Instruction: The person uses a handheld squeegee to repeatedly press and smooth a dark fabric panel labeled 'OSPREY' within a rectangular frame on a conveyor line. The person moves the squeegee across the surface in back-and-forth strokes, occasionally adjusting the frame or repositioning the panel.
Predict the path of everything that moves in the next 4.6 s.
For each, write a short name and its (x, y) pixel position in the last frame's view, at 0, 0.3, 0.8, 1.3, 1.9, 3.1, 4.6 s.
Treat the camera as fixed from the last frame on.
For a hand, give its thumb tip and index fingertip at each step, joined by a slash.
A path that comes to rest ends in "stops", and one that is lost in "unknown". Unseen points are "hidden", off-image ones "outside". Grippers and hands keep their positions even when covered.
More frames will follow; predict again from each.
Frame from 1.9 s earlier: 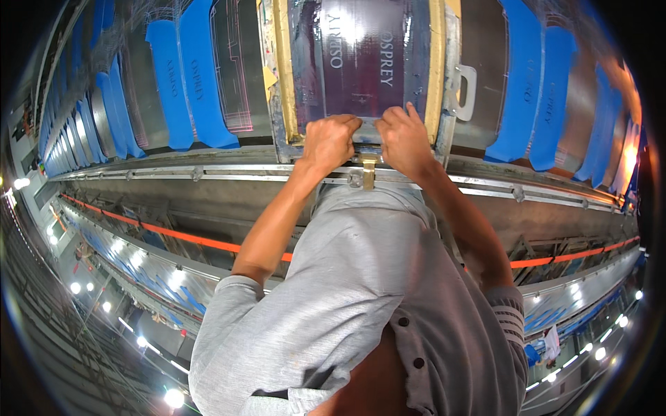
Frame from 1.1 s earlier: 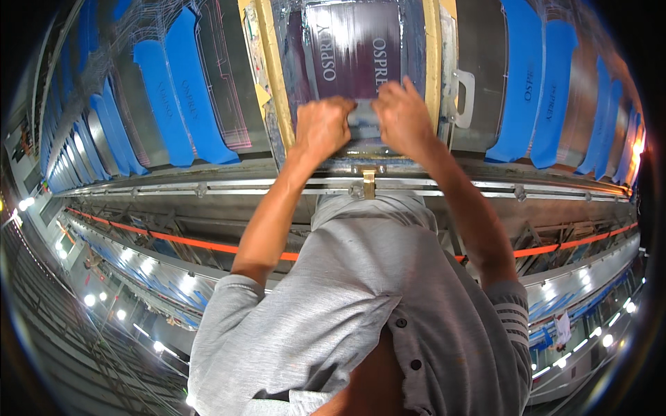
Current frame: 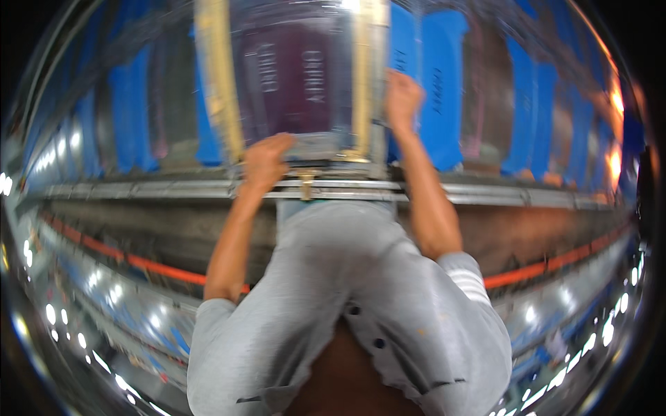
handheld squeegee: (300, 146) (307, 149) (303, 157) (309, 62) (301, 92) (320, 157) (320, 105)
yellow-edged OSPREY printing screen frame: (291, 69) (310, 73) (312, 74) (317, 78) stops
left hand: (280, 159)/(292, 140) (282, 159)/(298, 139) (283, 170)/(296, 151) (282, 66)/(296, 55) (281, 91)/(296, 82) (301, 157)/(314, 148) (296, 105)/(311, 96)
right hand: (393, 74)/(393, 79) (395, 80)/(394, 89) (393, 78)/(393, 87) (399, 96)/(405, 98) (322, 96)/(323, 91) (340, 159)/(334, 154) (339, 103)/(333, 100)

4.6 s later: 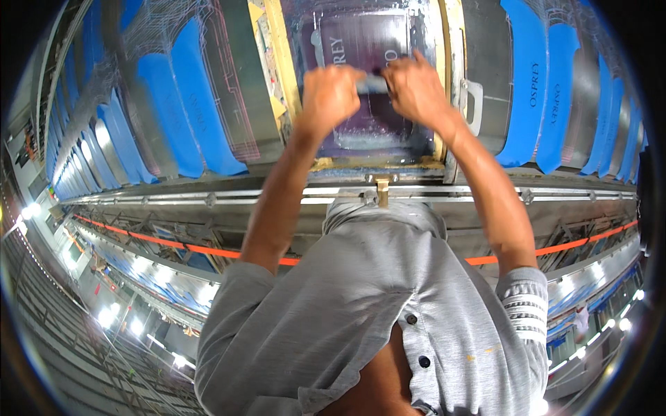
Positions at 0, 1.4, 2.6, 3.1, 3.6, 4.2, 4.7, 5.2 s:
handheld squeegee: (373, 83) (325, 129) (338, 24) (350, 84) (345, 28) (350, 128) (338, 24) (339, 80)
yellow-edged OSPREY printing screen frame: (364, 62) (319, 56) (306, 63) stops
left hand: (345, 85)/(361, 72) (301, 143)/(317, 122) (314, 32)/(322, 17) (328, 89)/(343, 79) (321, 34)/(333, 25) (330, 130)/(344, 118) (312, 35)/(326, 25) (318, 83)/(331, 75)
right hand: (394, 82)/(387, 77) (419, 44)/(419, 48) (412, 37)/(424, 30) (372, 87)/(367, 80) (365, 28)/(366, 23) (370, 130)/(365, 123) (362, 28)/(357, 23) (364, 78)/(361, 73)

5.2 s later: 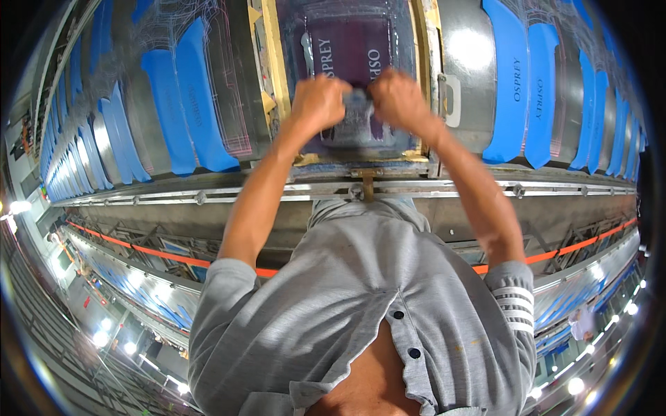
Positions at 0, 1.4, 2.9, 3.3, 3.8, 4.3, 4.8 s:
handheld squeegee: (358, 97) (395, 139) (360, 56) (361, 41) (358, 103) (359, 89) (361, 58)
yellow-edged OSPREY printing screen frame: (350, 64) (400, 83) (343, 85) stops
left hand: (338, 98)/(349, 91) (371, 143)/(386, 126) (332, 59)/(343, 48) (337, 45)/(346, 38) (335, 110)/(345, 101) (338, 93)/(349, 84) (335, 61)/(345, 50)
right hand: (382, 97)/(379, 91) (481, 67)/(475, 71) (443, 87)/(448, 81) (380, 49)/(375, 36) (376, 108)/(373, 102) (382, 91)/(376, 84) (379, 58)/(380, 55)

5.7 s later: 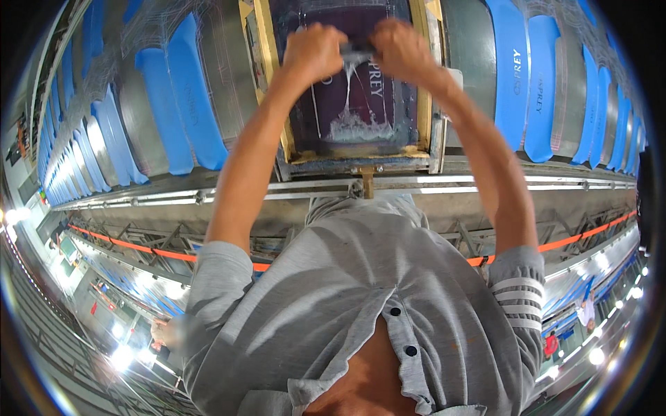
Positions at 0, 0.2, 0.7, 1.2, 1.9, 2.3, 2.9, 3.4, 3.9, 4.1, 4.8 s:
handheld squeegee: (358, 48) (357, 12) (354, 138) (360, 124) (360, 146) (367, 152) (382, 16) (377, 101) (376, 16) stops
yellow-edged OSPREY printing screen frame: (349, 64) (349, 64) (349, 64) (347, 62) (388, 83) (371, 75) (377, 69) stops
left hand: (334, 54)/(343, 41) (332, 4)/outside (333, 139)/(344, 128) (339, 129)/(352, 114) (333, 155)/(351, 137) (348, 158)/(360, 143) (358, 19)/(368, 7) (354, 105)/(363, 98) (348, 20)/(353, 11) (349, 24)/(356, 17) (348, 19)/(356, 10)
right hand: (382, 54)/(378, 45) (382, 5)/(388, 3) (369, 141)/(367, 125) (454, 45)/(453, 47) (454, 72)/(451, 78) (452, 67)/(448, 68) (456, 32)/(462, 18) (398, 104)/(393, 101) (401, 21)/(395, 16) (398, 24)/(389, 18) (399, 19)/(399, 17)

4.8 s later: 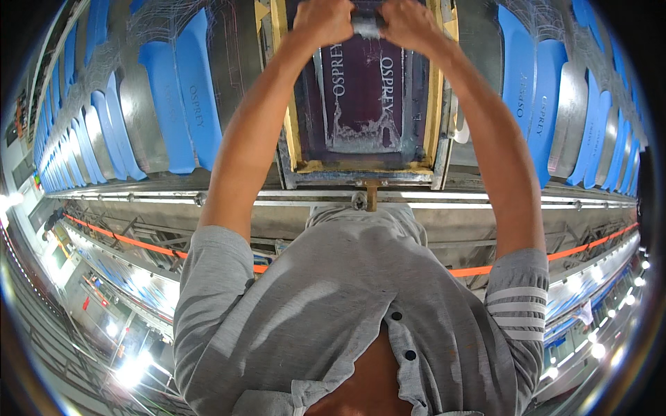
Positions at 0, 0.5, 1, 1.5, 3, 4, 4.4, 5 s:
handheld squeegee: (366, 20) (357, 147) (371, 16) (356, 155) (359, 144) (384, 32) (376, 123) (379, 105)
yellow-edged OSPREY printing screen frame: (362, 73) (362, 73) (362, 73) (362, 73) (375, 55) (379, 69) stops
left hand: (339, 25)/(347, 16) (341, 147)/(349, 139) (346, 27)/(346, 16) (337, 150)/(349, 138) (332, 154)/(349, 137) (355, 32)/(363, 25) (353, 124)/(361, 116) (355, 108)/(361, 104)
right hand: (388, 26)/(389, 24) (375, 147)/(372, 144) (394, 25)/(395, 21) (368, 149)/(369, 134) (458, 58)/(457, 62) (410, 39)/(406, 30) (399, 126)/(397, 119) (403, 108)/(398, 102)

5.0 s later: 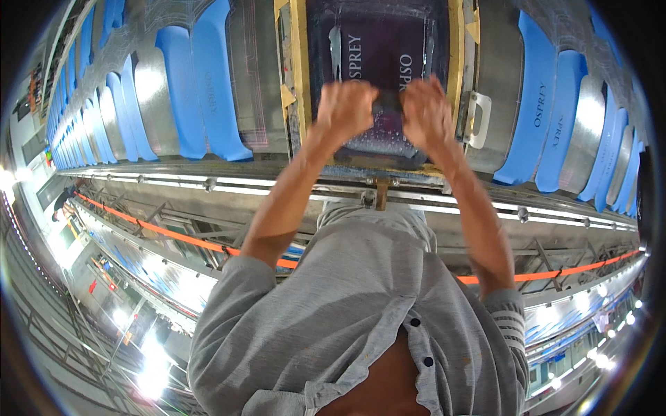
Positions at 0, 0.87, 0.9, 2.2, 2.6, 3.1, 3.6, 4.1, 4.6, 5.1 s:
handheld squeegee: (387, 101) (385, 83) (384, 99) (398, 133) (414, 154) (365, 146) (360, 143) (381, 40) (380, 59) (363, 68)
yellow-edged OSPREY printing screen frame: (379, 67) (379, 67) (379, 67) (379, 67) (441, 67) (399, 72) (382, 70) (376, 72) stops
left hand: (364, 103)/(370, 99) (361, 88)/(367, 84) (361, 103)/(368, 97) (378, 142)/(396, 124) (392, 158)/(408, 144) (343, 152)/(365, 137) (334, 149)/(349, 135) (352, 46)/(365, 34) (357, 61)/(364, 55) (342, 70)/(341, 65)
right hand: (410, 105)/(406, 99) (410, 89)/(404, 84) (409, 104)/(404, 99) (433, 132)/(444, 99) (520, 83)/(514, 86) (481, 83)/(475, 90) (455, 71)/(453, 82) (476, 79)/(486, 78) (407, 61)/(404, 58) (390, 69)/(390, 66)

